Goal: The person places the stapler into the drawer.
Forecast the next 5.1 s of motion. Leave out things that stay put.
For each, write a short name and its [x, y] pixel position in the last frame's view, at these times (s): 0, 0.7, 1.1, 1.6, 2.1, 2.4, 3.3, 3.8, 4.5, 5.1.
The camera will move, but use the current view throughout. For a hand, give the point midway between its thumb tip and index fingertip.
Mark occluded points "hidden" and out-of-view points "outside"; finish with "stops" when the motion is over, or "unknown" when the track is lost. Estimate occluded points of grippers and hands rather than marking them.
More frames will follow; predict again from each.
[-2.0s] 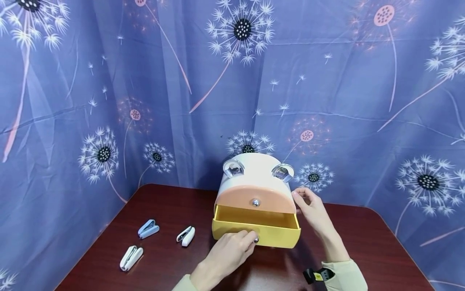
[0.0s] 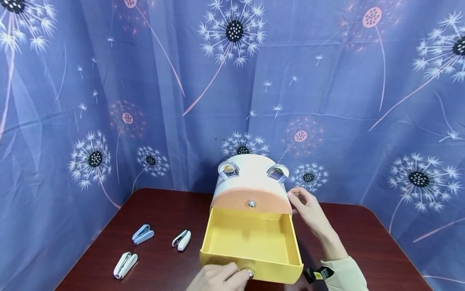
white mini stapler: [182, 239] [182, 239] [182, 239] [184, 238] [183, 239] [182, 234] [191, 219] [203, 219] [217, 218] [249, 230]
left hand: [247, 276] [197, 224] [198, 232] [190, 237] [187, 239] [188, 233] [198, 218] [208, 218] [222, 218] [252, 232]

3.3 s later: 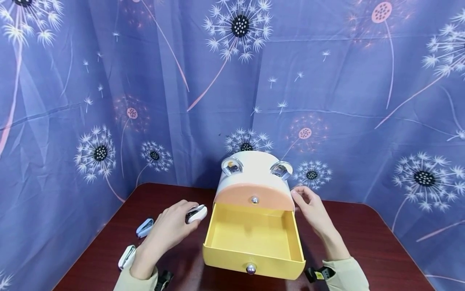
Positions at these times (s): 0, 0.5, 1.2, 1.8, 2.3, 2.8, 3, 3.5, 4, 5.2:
white mini stapler: [195, 214] [207, 214] [221, 214] [253, 226] [268, 234] [274, 241] stops
left hand: [202, 214] [212, 214] [226, 214] [256, 228] [268, 237] [277, 244] [279, 245] [279, 246] [284, 246] [214, 230]

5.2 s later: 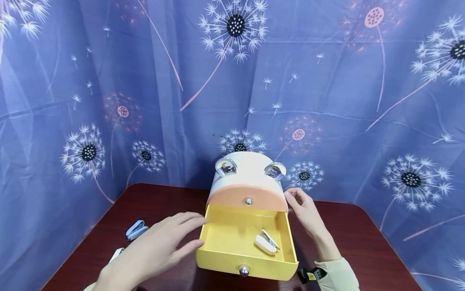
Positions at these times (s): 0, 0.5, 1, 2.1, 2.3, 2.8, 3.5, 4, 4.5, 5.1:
white mini stapler: [117, 255] [117, 255] [117, 255] [121, 257] [120, 257] [120, 248] [143, 230] [170, 219] [200, 216] [231, 226]
left hand: [208, 232] [157, 233] [137, 245] [125, 257] [123, 257] [123, 247] [149, 224] [179, 214] [211, 212] [240, 228]

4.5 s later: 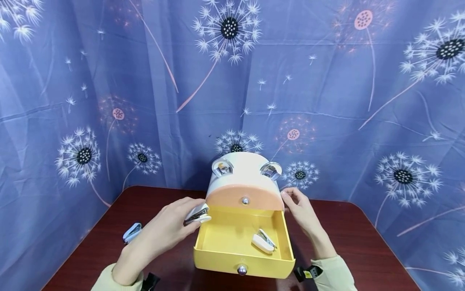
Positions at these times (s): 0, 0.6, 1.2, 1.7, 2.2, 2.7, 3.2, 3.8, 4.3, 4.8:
white mini stapler: [197, 215] [228, 225] [238, 241] stops
left hand: [207, 212] [237, 227] [245, 243] [246, 244] [247, 242] [235, 223] [191, 214] [160, 218] [150, 219] [144, 222]

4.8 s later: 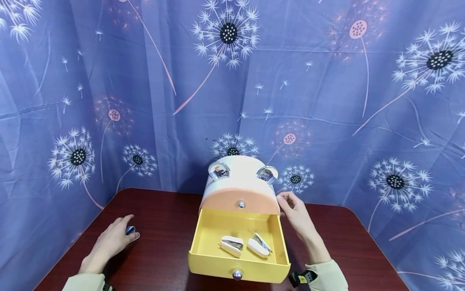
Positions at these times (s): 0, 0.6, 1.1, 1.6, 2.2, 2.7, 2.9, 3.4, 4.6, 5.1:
blue mini stapler: [130, 230] [131, 233] [133, 228] [148, 215] [174, 210] [198, 216] [208, 221] [216, 231] [219, 234] [215, 230]
left hand: [138, 225] [136, 230] [140, 224] [157, 211] [189, 206] [215, 214] [223, 221] [225, 233] [222, 232] [228, 235]

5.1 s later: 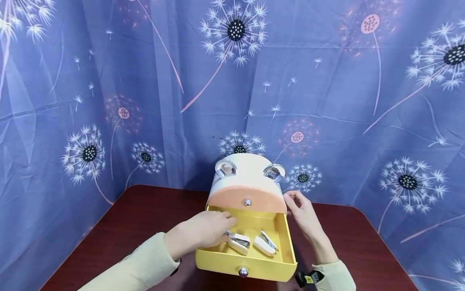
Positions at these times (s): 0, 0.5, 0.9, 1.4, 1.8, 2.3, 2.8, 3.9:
yellow drawer: [246, 243] [246, 243] [246, 243] [247, 244] [246, 243] [246, 237] [246, 230] hidden
left hand: [234, 233] [247, 250] [250, 275] [247, 275] [247, 275] [249, 266] [248, 246] unknown

